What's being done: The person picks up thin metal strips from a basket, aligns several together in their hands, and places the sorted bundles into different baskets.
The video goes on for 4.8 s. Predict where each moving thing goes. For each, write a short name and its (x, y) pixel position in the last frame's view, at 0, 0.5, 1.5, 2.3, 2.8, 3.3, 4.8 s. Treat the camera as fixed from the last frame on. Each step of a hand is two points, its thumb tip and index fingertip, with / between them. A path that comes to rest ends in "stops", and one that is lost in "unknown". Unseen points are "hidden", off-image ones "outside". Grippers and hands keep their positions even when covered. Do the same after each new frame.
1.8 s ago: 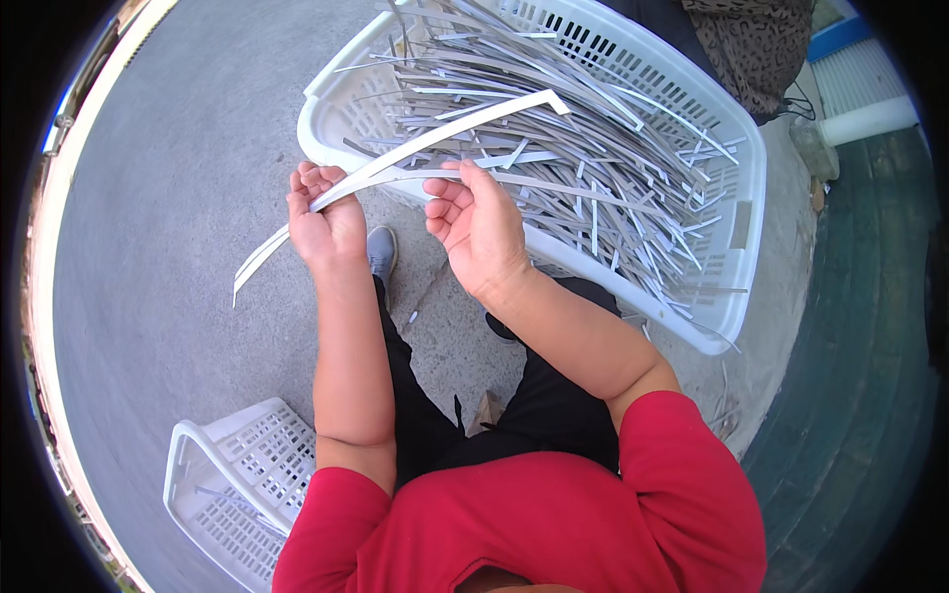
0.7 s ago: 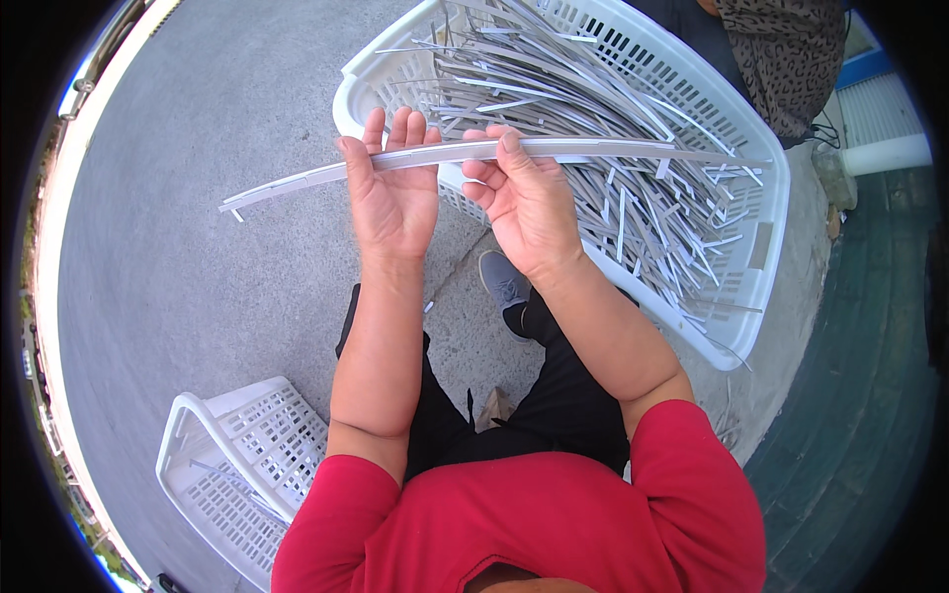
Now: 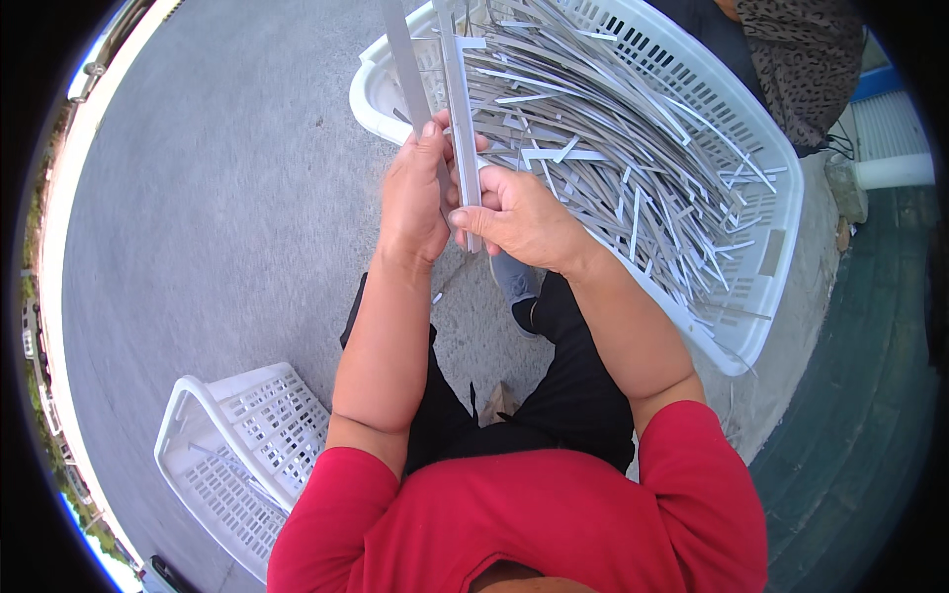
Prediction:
bundle of thin metal strips: (466, 170) (395, 137) (243, 546) hidden hidden hidden hidden
left hand: (424, 120)/(452, 113) (445, 141)/(443, 132) (278, 559)/(282, 563) (334, 287)/(313, 256) (511, 192)/(500, 170) (546, 201)/(539, 173) (375, 150)/(386, 125)
right hand: (458, 216)/(454, 207) (467, 212)/(475, 186) (539, 151)/(543, 130) (513, 205)/(519, 181) (561, 174)/(561, 166) (599, 154)/(600, 133) (483, 204)/(492, 189)

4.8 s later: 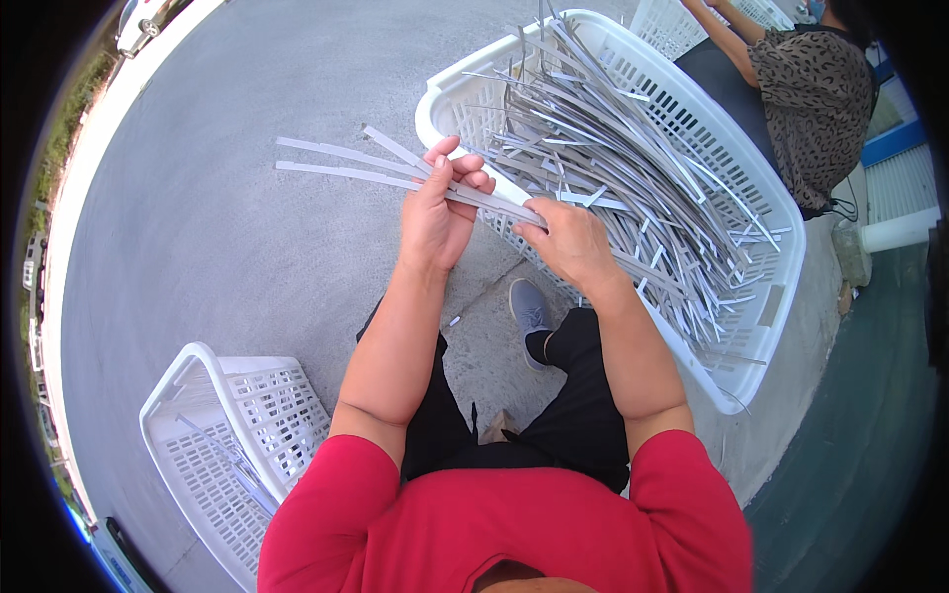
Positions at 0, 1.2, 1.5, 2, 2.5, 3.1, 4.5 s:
bundle of thin metal strips: (497, 205) (486, 200) (490, 191) (493, 181) (489, 193) (472, 184) (433, 166)
left hand: (442, 162)/(453, 143) (425, 159)/(454, 138) (390, 160)/(414, 146) (357, 177)/(374, 161) (386, 170)/(405, 161) (399, 164)/(397, 150) (468, 172)/(479, 176)
right hand: (524, 226)/(532, 216) (517, 205)/(517, 206) (516, 205)/(527, 187) (513, 210)/(506, 213) (527, 190)/(519, 179) (548, 183)/(544, 182) (483, 242)/(490, 213)

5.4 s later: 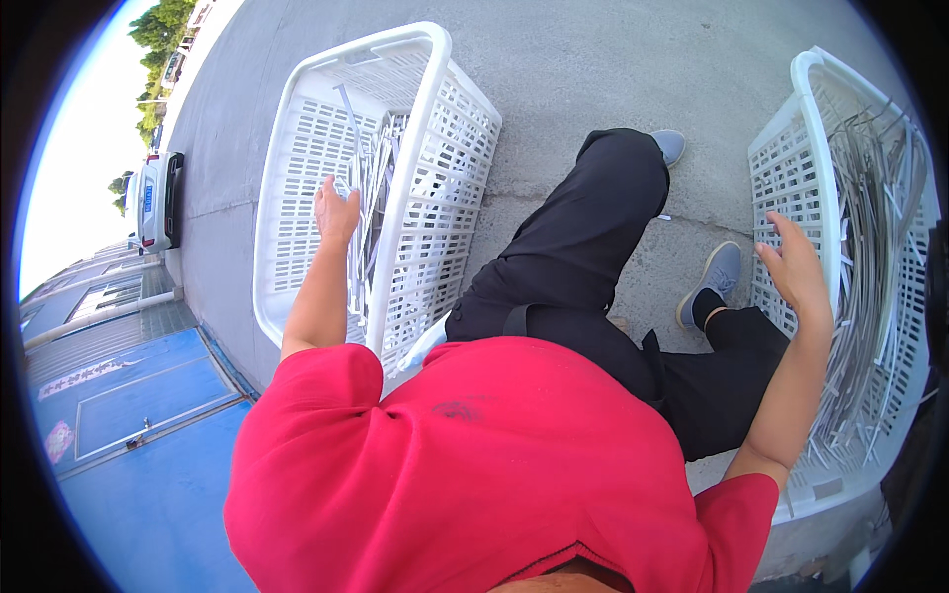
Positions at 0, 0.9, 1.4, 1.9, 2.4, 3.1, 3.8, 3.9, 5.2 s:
bundle of wide metal strips: hidden hidden hidden hidden hidden (823, 372) (847, 429) (853, 412) (459, 211)
left hand: (355, 192)/(328, 177) (802, 282)/(821, 268) (790, 317)/(806, 308) (791, 320)/(802, 317) (791, 311)/(808, 302) (808, 267)/(822, 251) (754, 216)/(761, 198) (732, 214)/(742, 192) (381, 193)/(395, 196)
right hand: (766, 249)/(773, 218) (837, 356)/(839, 356) (859, 315)/(869, 315) (853, 314)/(864, 309) (852, 311)/(856, 319) (806, 432)/(805, 437) (806, 456)/(797, 447) (806, 444)/(798, 436) (541, 309)/(549, 285)

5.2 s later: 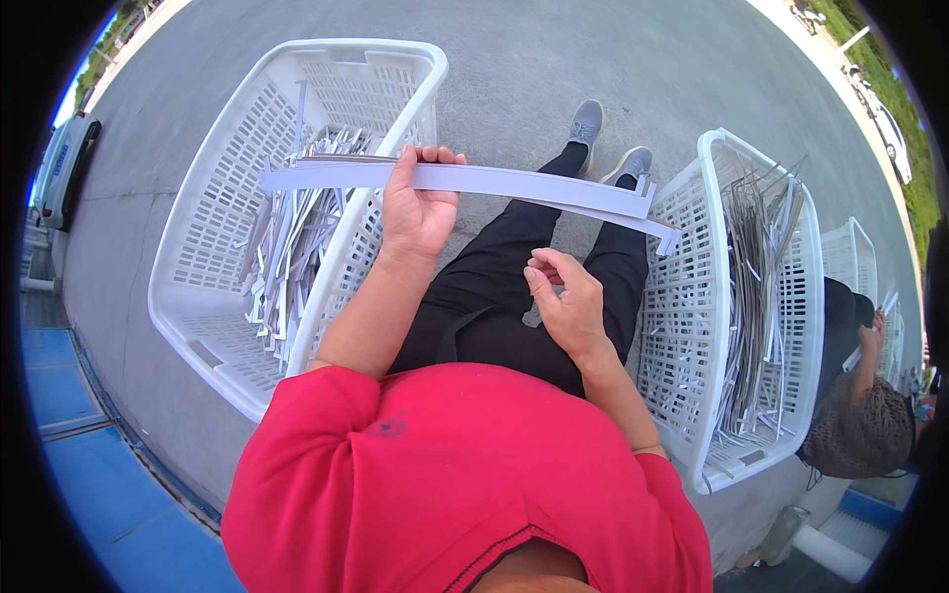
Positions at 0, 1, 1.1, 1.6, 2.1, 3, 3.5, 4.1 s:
bundle of wide metal strips: (472, 181) (557, 212) (551, 184) (585, 188) (588, 183) (598, 200) (591, 207) (619, 225)
left hand: (404, 147)/(417, 154) (436, 159)/(445, 160) (427, 142)/(440, 142) (488, 129)/(497, 131) (498, 124)/(508, 126) (501, 138)/(512, 140) (511, 147)/(520, 149) (545, 184)/(554, 182)
right hand: (530, 274)/(538, 254) (550, 281)/(551, 261) (676, 291)/(697, 248) (723, 239)/(705, 235) (687, 239)/(678, 242) (699, 260)/(693, 257) (705, 260)/(690, 255) (738, 224)/(751, 209)

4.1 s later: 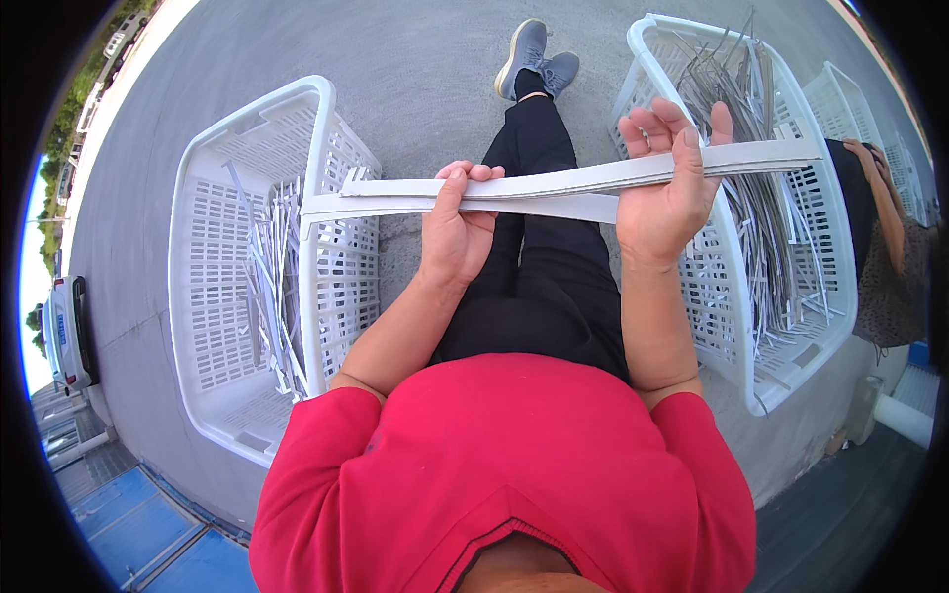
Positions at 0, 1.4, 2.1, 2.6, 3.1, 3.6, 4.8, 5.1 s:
bundle of wide metal strips: (549, 188) (136, 292) hidden hidden hidden hidden hidden hidden
narrow white metal strip: hidden hidden hidden hidden (746, 256) (539, 224) (444, 226) (437, 230)
left hand: (457, 173)/(465, 167) (153, 267)/(160, 272) (318, 199)/(303, 187) (481, 197)/(479, 181) (478, 216)/(478, 207) (482, 144)/(507, 140) (415, 172)/(427, 170) (409, 176)/(423, 174)
right hand: (692, 134)/(707, 105) (565, 225)/(558, 224) (753, 291)/(766, 288) (732, 286)/(734, 294) (741, 276)/(729, 274) (617, 276)/(612, 259) (738, 273)/(738, 275) (749, 284)/(745, 283)

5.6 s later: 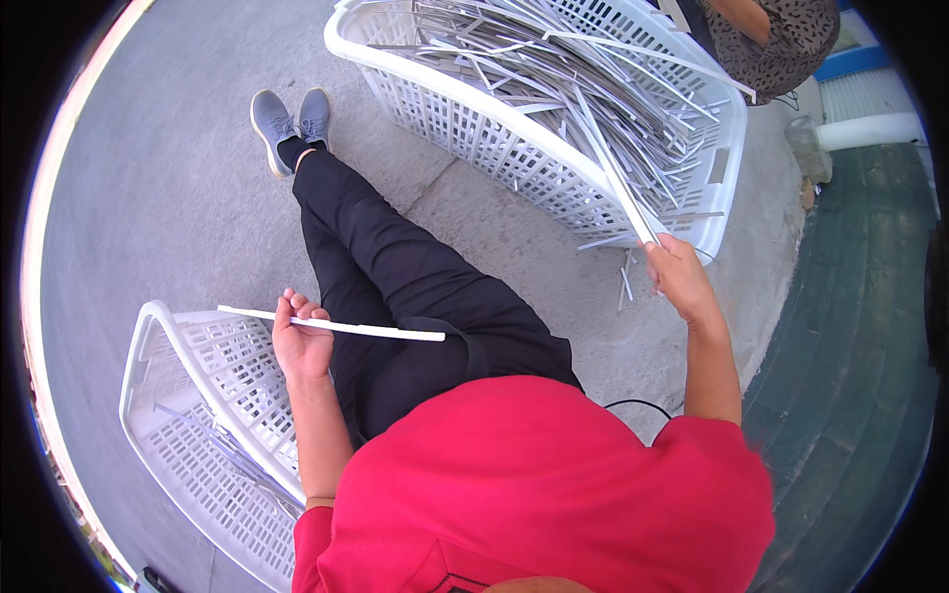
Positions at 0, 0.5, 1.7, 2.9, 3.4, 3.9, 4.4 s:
narrow white metal strip: (332, 325) (356, 316) (260, 300) (222, 437) (205, 581) hidden hidden
bundle of white and grey metal strips: (620, 185) (485, 185) (258, 297) (239, 422) (193, 536) hidden hidden
left hand: (280, 298)/(287, 294) (322, 279)/(335, 268) (213, 275)/(235, 235) (188, 440)/(195, 434) (183, 584)/(187, 570) (240, 468)/(219, 477) (249, 333)/(238, 322)
right hand: (649, 246)/(639, 257) (482, 196)/(456, 196) (368, 380)/(370, 384) (344, 353)/(349, 342) (374, 322)/(376, 325) (374, 318)/(375, 319) (475, 162)/(476, 158)

